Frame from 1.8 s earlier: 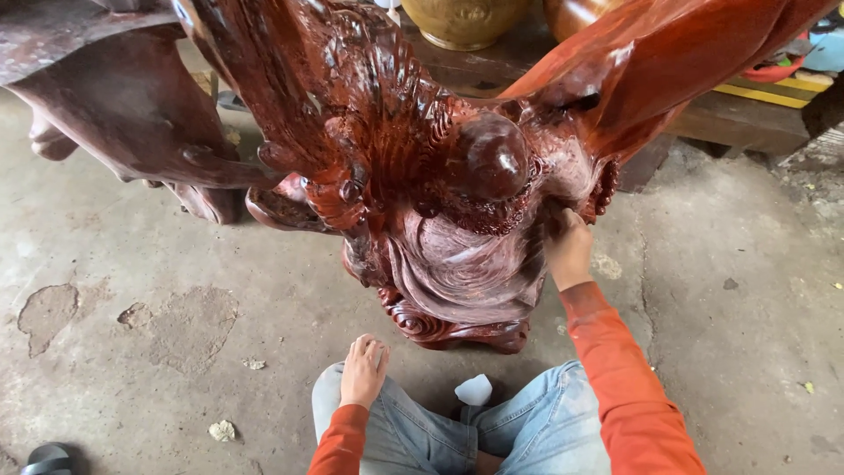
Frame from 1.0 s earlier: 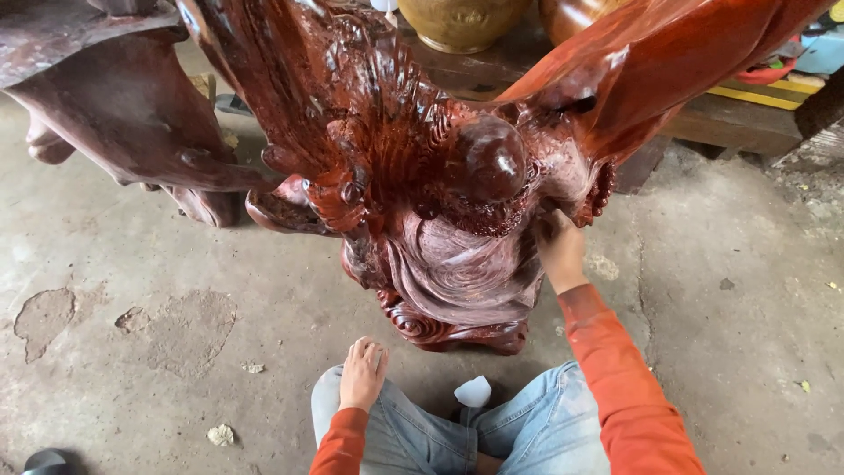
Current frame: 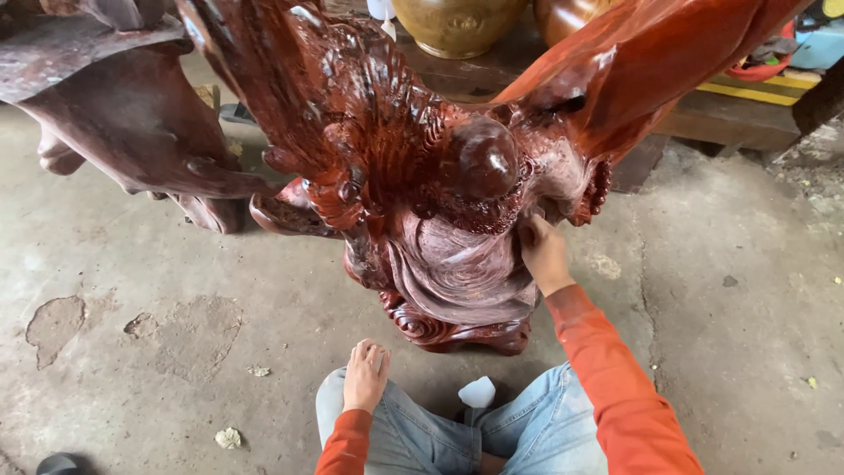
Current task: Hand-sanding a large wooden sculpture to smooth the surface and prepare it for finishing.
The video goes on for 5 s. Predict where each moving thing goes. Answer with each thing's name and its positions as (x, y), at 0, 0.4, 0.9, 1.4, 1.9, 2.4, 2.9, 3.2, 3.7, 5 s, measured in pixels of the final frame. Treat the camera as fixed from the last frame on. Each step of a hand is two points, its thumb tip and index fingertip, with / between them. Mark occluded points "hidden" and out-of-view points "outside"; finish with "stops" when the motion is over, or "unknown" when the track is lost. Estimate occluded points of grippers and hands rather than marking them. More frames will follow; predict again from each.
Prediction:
small folded piece of sandpaper: (526, 222) (519, 233) (519, 225) (520, 218) (520, 209) (526, 201) (522, 216) hidden hidden hidden
right hand: (524, 232)/(521, 227) (516, 239)/(513, 230) (508, 242)/(503, 230) (504, 244)/(502, 226) (515, 215)/(520, 207) (522, 206)/(524, 200) (519, 219)/(523, 221) (523, 215)/(522, 211) (503, 231)/(502, 233) (485, 270)/(491, 267)

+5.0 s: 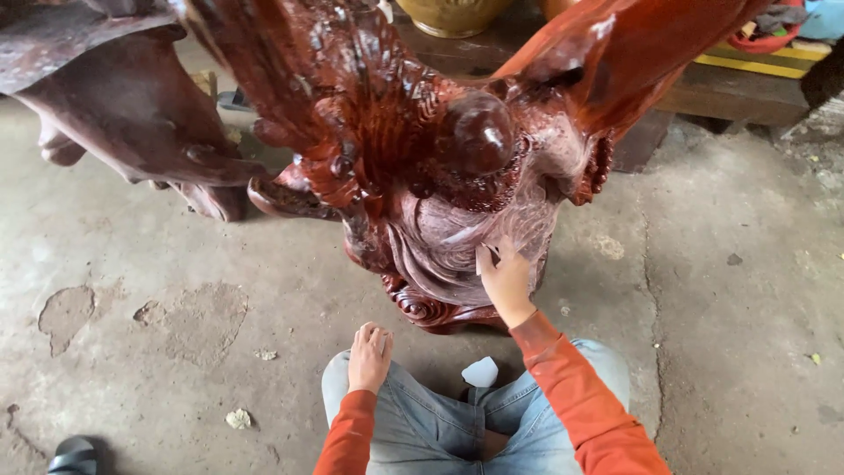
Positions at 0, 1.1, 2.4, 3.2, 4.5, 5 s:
right hand: (481, 249)/(488, 247) (473, 261)/(470, 258) (458, 266)/(455, 267) (512, 251)/(512, 255) (445, 264)/(439, 262) (544, 302)/(547, 306)

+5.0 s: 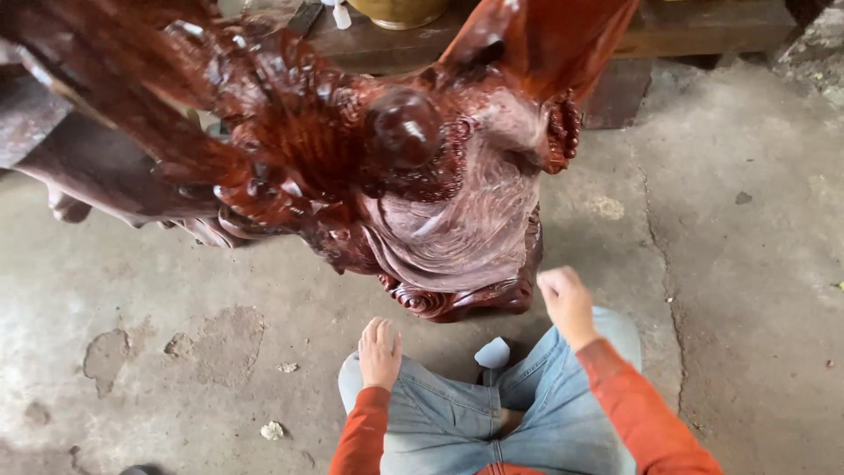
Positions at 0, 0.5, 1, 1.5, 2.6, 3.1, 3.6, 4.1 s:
left hand: (399, 333)/(390, 322) (471, 219)/(476, 192) (457, 266)/(449, 237) (496, 272)/(491, 241) (510, 249)/(511, 229) (527, 229)/(530, 205) (515, 241)/(526, 213) (532, 252)/(539, 240)
right hand: (539, 278)/(542, 282) (530, 319)/(535, 318) (534, 322)/(536, 320) (523, 322)/(526, 320) (522, 321)/(526, 321) (523, 320)/(524, 321) (529, 315)/(526, 318) (548, 304)/(546, 308)

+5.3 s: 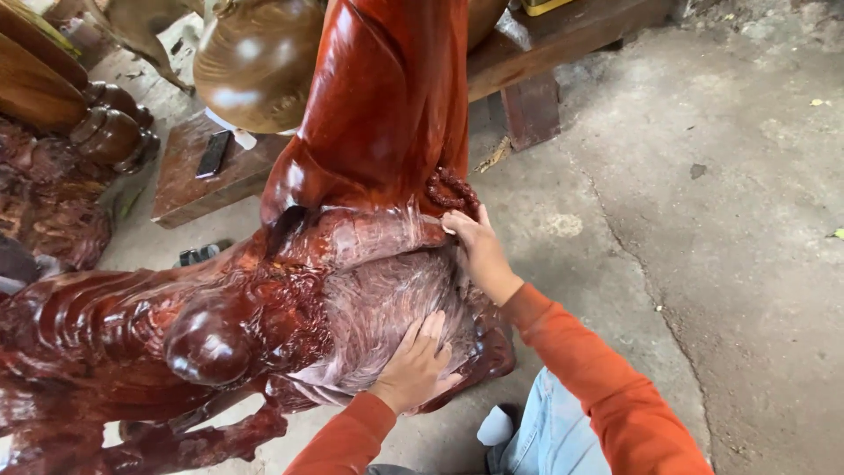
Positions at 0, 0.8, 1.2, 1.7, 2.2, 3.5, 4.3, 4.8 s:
small folded piece of sandpaper: (450, 226) (441, 242) hidden hidden hidden hidden (474, 266) (454, 254)
left hand: (458, 375)/(444, 343) (459, 371)/(445, 347) (458, 363)/(456, 346) (458, 365)/(453, 355) (460, 366)/(452, 354) (459, 366)/(454, 353) (459, 360)/(450, 352) (455, 358)/(448, 351)
right hand: (462, 247)/(444, 226) (450, 268)/(436, 235) (457, 262)/(441, 235) (464, 260)/(447, 226) (455, 260)/(439, 227) (468, 261)/(444, 234) (487, 249)/(470, 253) (445, 254)/(463, 257)

